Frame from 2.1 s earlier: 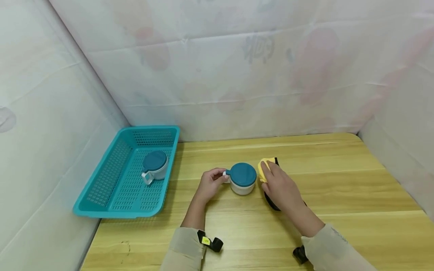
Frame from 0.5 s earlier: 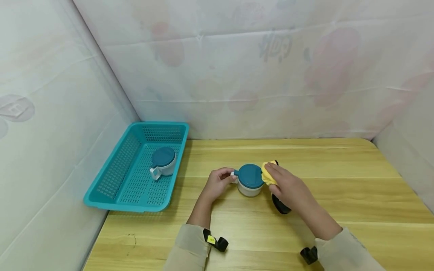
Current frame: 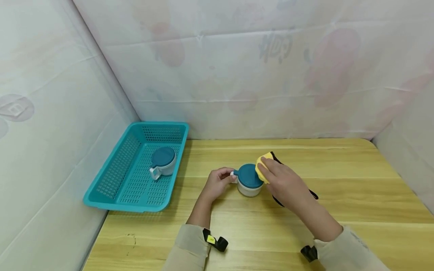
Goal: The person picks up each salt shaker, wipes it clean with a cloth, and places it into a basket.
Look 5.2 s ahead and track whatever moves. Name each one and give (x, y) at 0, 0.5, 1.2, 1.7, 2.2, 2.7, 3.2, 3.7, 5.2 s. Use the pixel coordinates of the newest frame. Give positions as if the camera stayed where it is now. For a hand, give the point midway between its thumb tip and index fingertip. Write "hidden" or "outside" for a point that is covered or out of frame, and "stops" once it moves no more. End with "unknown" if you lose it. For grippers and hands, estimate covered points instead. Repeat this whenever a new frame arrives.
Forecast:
yellow and black cloth: (267, 170) (268, 176) (258, 176) (258, 178) (261, 179) (260, 179) (270, 183) (273, 181) (271, 179)
right hand: (271, 177) (272, 179) (262, 182) (258, 185) (264, 184) (263, 184) (273, 187) (274, 181) (273, 179)

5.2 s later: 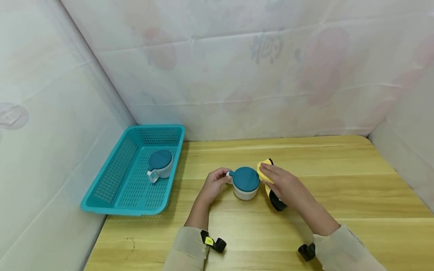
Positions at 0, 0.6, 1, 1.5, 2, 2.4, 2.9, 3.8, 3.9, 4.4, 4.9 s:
yellow and black cloth: (268, 178) (265, 178) (266, 185) (269, 194) (270, 186) (262, 175) (259, 177) (269, 185) (268, 187) (269, 193) (269, 197)
right hand: (270, 179) (267, 172) (267, 176) (267, 183) (270, 178) (260, 168) (254, 167) (268, 174) (267, 174) (267, 182) (266, 186)

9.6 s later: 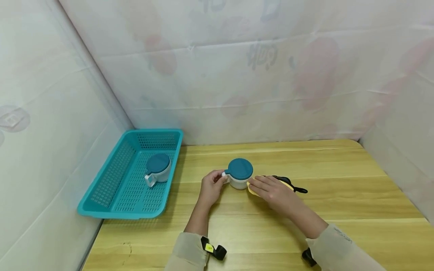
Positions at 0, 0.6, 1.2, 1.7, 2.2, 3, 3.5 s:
salt shaker with teal lid: (240, 174) (240, 174) (241, 174) (240, 174) (238, 175) (234, 174) (227, 173)
yellow and black cloth: (264, 187) (289, 185) (303, 194) stops
left hand: (234, 175) (234, 175) (235, 175) (235, 175) (234, 179) (229, 177) (219, 175)
right hand: (262, 190) (289, 181) (300, 190) stops

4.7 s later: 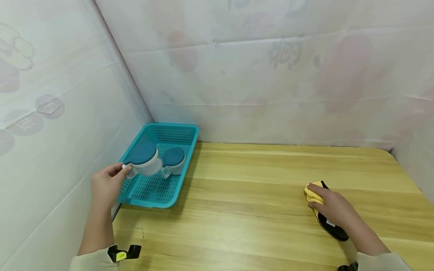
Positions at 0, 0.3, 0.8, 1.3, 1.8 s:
left hand: (134, 166) (130, 167) (136, 167) (141, 169) (141, 182)

